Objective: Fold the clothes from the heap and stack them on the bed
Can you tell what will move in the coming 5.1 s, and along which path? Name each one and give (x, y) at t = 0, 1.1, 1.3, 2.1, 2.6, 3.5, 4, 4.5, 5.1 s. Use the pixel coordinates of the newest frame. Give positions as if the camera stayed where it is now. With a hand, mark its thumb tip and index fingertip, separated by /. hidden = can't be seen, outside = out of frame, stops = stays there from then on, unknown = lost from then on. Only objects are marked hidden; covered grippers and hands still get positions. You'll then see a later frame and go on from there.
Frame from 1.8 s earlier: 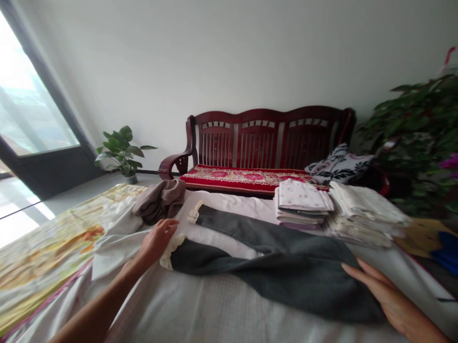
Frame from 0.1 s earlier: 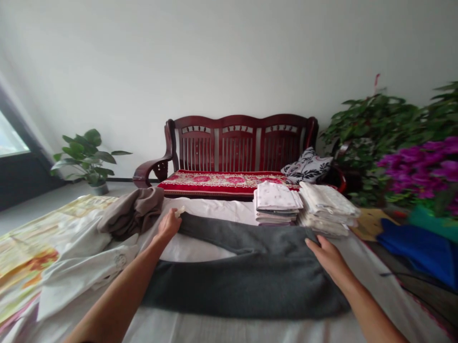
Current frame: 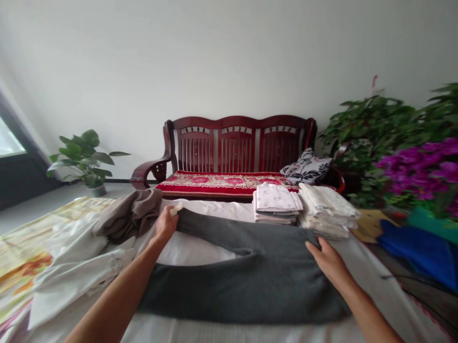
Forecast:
dark grey leggings with cream lace cuffs: (261, 263) (260, 260) (259, 260) (259, 268) (258, 267) (250, 270) (245, 268) (244, 264) (260, 266)
left hand: (177, 216)/(174, 209) (203, 222)/(202, 213) (194, 218)/(195, 211) (224, 298)/(234, 271) (216, 265)/(222, 262) (238, 236)/(239, 237) (211, 217)/(213, 220) (176, 211)/(165, 208) (194, 227)/(196, 219)
right hand: (306, 241)/(306, 239) (276, 249)/(279, 234) (276, 248)/(279, 234) (286, 286)/(286, 261) (287, 260)/(280, 258) (255, 250)/(251, 252) (253, 256)/(245, 254) (251, 251)/(243, 247) (276, 252)/(275, 238)

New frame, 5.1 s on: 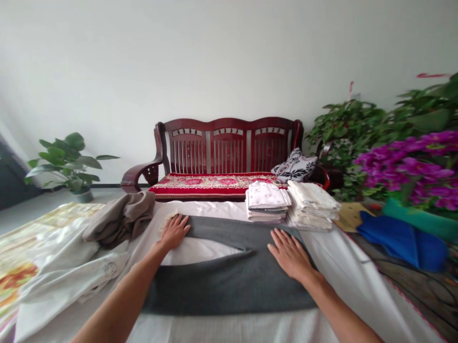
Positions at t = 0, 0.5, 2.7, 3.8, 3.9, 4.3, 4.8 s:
dark grey leggings with cream lace cuffs: (254, 261) (255, 262) (263, 272) stops
left hand: (189, 228)/(190, 220) (146, 286)/(155, 285) unknown
right hand: (268, 247)/(268, 233) (325, 273)/(309, 261) (301, 236)/(299, 236) (273, 252)/(273, 236) (277, 250)/(277, 235) (301, 240)/(303, 238) (289, 246)/(288, 233)

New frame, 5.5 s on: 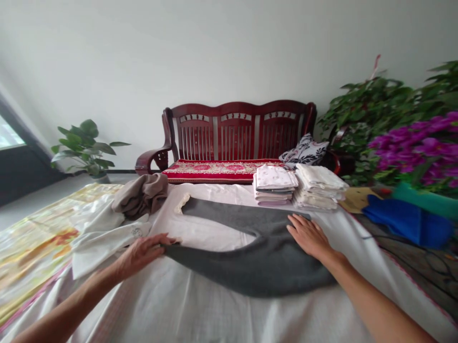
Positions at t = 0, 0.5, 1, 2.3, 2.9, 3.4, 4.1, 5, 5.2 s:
dark grey leggings with cream lace cuffs: (263, 241) (264, 242) (264, 241) (264, 241) (262, 238) (250, 216) (254, 217) (251, 216) (250, 217)
left hand: (169, 248)/(171, 249) (177, 235)/(175, 238) (190, 201)/(187, 202) (191, 305)/(212, 277) (143, 289)/(162, 282) (175, 196)/(173, 188) (195, 195)/(190, 188) (189, 195)/(184, 189) (189, 199)/(183, 194)
right hand: (290, 226)/(289, 216) (303, 214)/(308, 211) (304, 211)/(308, 211) (305, 247)/(299, 230) (342, 272)/(327, 266) (316, 210)/(313, 208) (308, 213)/(312, 205) (303, 214)/(307, 216) (305, 214)/(310, 215)

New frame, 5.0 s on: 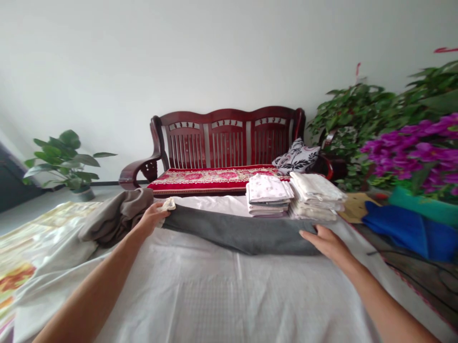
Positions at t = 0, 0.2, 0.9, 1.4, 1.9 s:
left hand: (174, 213)/(169, 207) (173, 218)/(167, 212) (261, 256)/(250, 254) (245, 254)/(243, 256) (256, 242)/(255, 227)
right hand: (301, 228)/(305, 230) (303, 228)/(308, 228) (279, 230)/(274, 226) (278, 232)/(273, 223) (261, 233)/(262, 222)

